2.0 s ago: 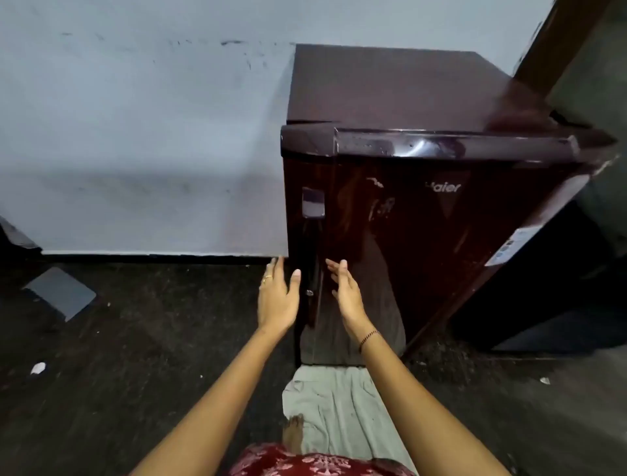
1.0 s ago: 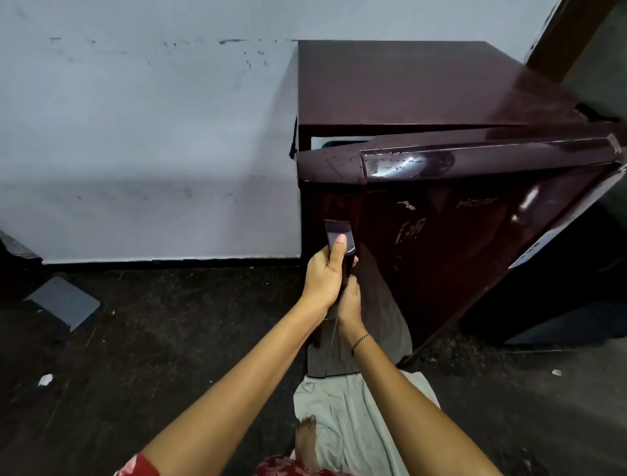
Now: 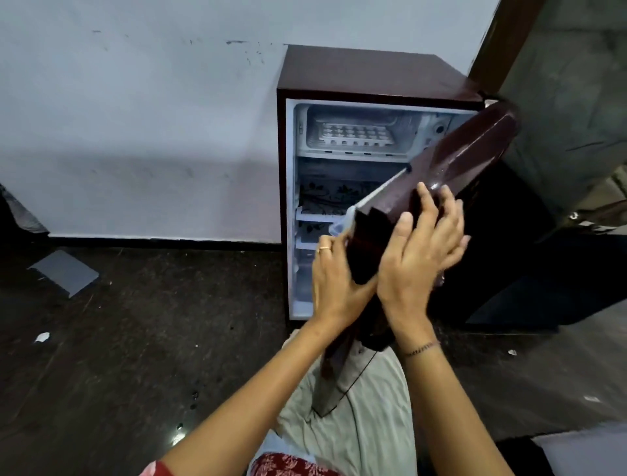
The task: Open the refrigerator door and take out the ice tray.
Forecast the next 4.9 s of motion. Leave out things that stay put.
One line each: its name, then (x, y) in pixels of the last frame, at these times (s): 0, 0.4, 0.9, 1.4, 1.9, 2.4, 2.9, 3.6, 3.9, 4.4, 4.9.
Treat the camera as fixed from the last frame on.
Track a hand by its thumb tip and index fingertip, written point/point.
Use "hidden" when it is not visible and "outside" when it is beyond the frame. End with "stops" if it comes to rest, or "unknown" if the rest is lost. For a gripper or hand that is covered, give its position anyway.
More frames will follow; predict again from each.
maroon refrigerator door: (411, 245) (449, 282) (479, 309) (478, 300) (496, 288) stops
white ice tray: (356, 135) (356, 135) (356, 135) (356, 135) (356, 135) (356, 135) (356, 135) (356, 135) (358, 132) (354, 138) (356, 153)
left hand: (389, 263)/(352, 230) (480, 278)/(461, 275) (615, 269)/outside outside (582, 245)/(585, 202) (401, 217)/(392, 189) (356, 180)/(344, 164) (343, 138)/(330, 124) (336, 132)/(323, 121) (328, 125)/(318, 134) (326, 146)/(316, 144)
right hand: (409, 212)/(421, 184) (497, 239)/(523, 203) (619, 276)/outside outside (596, 243)/outside (431, 209)/(443, 197) (378, 184)/(385, 178) (379, 139)/(386, 141) (382, 129)/(387, 128) (384, 132)/(382, 143) (391, 142)/(392, 144)

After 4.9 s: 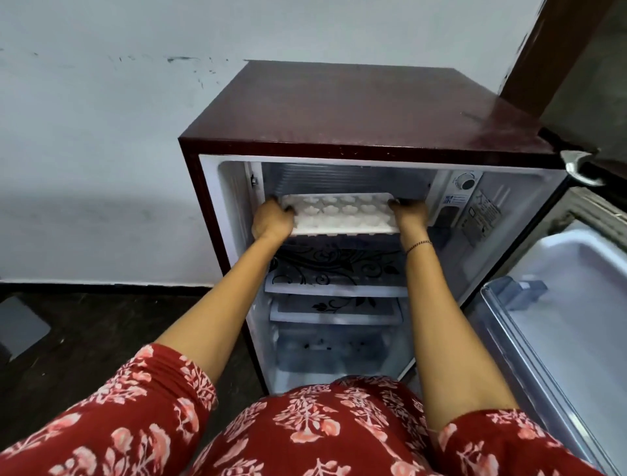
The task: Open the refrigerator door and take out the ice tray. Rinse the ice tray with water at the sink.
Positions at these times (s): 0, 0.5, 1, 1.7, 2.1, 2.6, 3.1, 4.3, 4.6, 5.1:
white ice tray: (340, 214) (324, 285) (303, 412) outside hidden hidden hidden hidden hidden hidden
left hand: (292, 207)/(280, 203) (261, 270)/(250, 255) (220, 388)/(208, 358) outside outside unknown
right hand: (391, 199)/(394, 200) (391, 275)/(398, 274) (391, 407)/(403, 398) outside unknown

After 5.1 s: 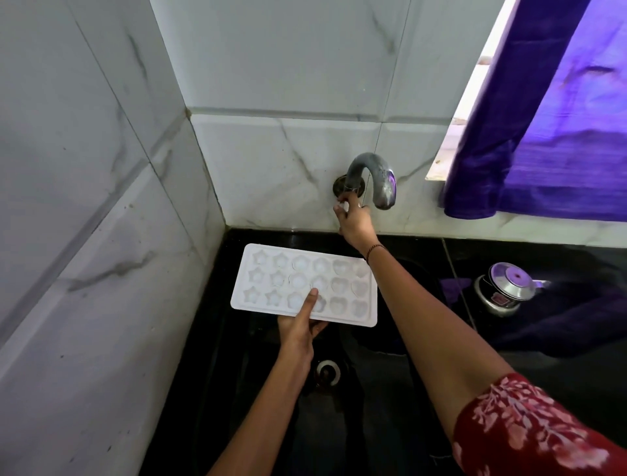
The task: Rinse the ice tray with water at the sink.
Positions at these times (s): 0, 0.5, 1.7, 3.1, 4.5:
white ice tray: (305, 285) (306, 288) (305, 300) (302, 276) (306, 268)
left hand: (319, 291)/(304, 283) (320, 295)/(305, 286) (320, 306)/(305, 300) (320, 280)/(304, 276) (321, 270)/(307, 268)
right hand: (335, 204)/(338, 200) (337, 207)/(340, 198) (365, 269)/(360, 271) (358, 282)/(362, 271) (360, 298)/(365, 285)

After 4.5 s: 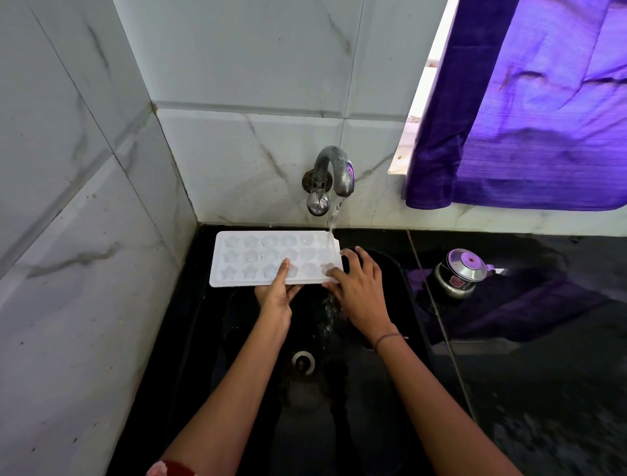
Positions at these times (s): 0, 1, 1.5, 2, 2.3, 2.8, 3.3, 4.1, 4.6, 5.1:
white ice tray: (276, 258) (278, 253) (288, 279) (289, 283) (289, 282) (288, 270) (291, 262) (286, 257) (288, 252) (293, 250)
left hand: (291, 260)/(278, 259) (293, 264)/(275, 259) (304, 286)/(291, 285) (301, 287)/(290, 284) (300, 284)/(290, 281) (290, 270)/(290, 273) (290, 262)/(289, 267) (294, 261)/(289, 263) (297, 255)/(289, 256) (300, 254)/(290, 254)
right hand: (328, 285)/(333, 273) (322, 291)/(320, 276) (341, 280)/(330, 261) (336, 275)/(321, 264) (337, 275)/(323, 260) (330, 265)/(327, 244) (333, 283)/(328, 258) (332, 282)/(329, 256) (326, 274)/(336, 261) (333, 268)/(335, 256)

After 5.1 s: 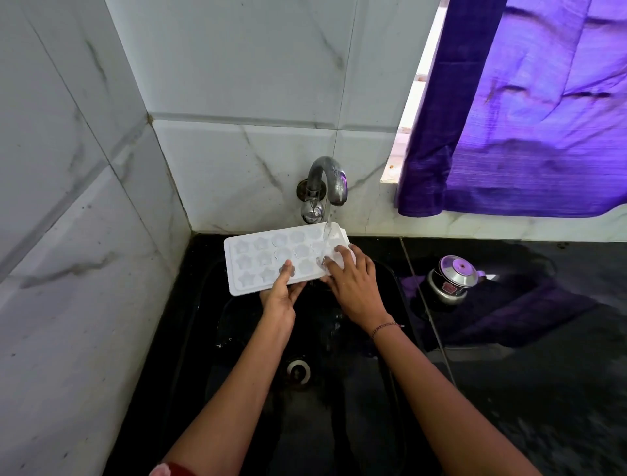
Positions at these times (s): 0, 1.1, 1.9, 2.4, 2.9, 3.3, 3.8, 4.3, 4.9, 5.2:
white ice tray: (288, 258) (297, 281) (306, 286) (306, 277) (313, 278) (307, 265) (312, 262) (313, 262) (305, 251) (302, 248)
left hand: (295, 262)/(285, 262) (302, 293)/(282, 293) (312, 295)/(300, 293) (301, 276)/(294, 279) (287, 282)/(285, 285) (284, 272)/(273, 269) (288, 268)/(278, 263) (289, 270)/(282, 269) (287, 259)/(278, 259) (284, 255)/(274, 254)
right hand: (328, 275)/(330, 263) (342, 293)/(333, 266) (315, 272)/(318, 268) (306, 293)/(319, 260) (335, 298)/(324, 259) (312, 294)/(319, 257) (312, 280)/(319, 255) (309, 278)/(323, 257) (315, 279)/(322, 265) (313, 274)/(321, 261)

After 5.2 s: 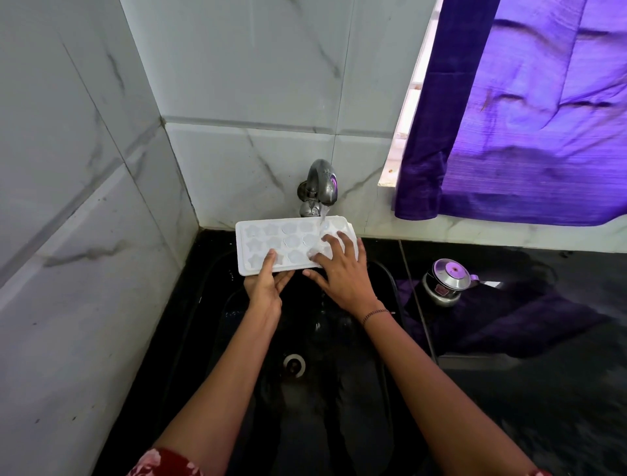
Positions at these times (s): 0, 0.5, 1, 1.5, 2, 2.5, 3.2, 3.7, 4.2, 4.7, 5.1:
white ice tray: (297, 244) (296, 248) (299, 259) (299, 281) (309, 283) (315, 277) (313, 271) (318, 270) (321, 258) (318, 256) (323, 255)
left hand: (280, 251)/(271, 250) (277, 254)/(270, 253) (287, 261)/(276, 258) (285, 276)/(274, 275) (288, 283)/(281, 282) (294, 278)/(285, 274) (289, 272)/(283, 269) (294, 272)/(289, 269) (294, 259)/(291, 259) (288, 256)/(286, 257) (294, 259)/(291, 257)
right hand: (306, 269)/(315, 258) (300, 280)/(311, 260) (304, 289)/(312, 271) (315, 283)/(323, 267) (328, 271)/(315, 261) (309, 273)/(313, 262) (299, 295)/(310, 264) (321, 304)/(320, 274) (324, 287)/(315, 260) (329, 280)/(315, 267) (336, 280)/(325, 266)

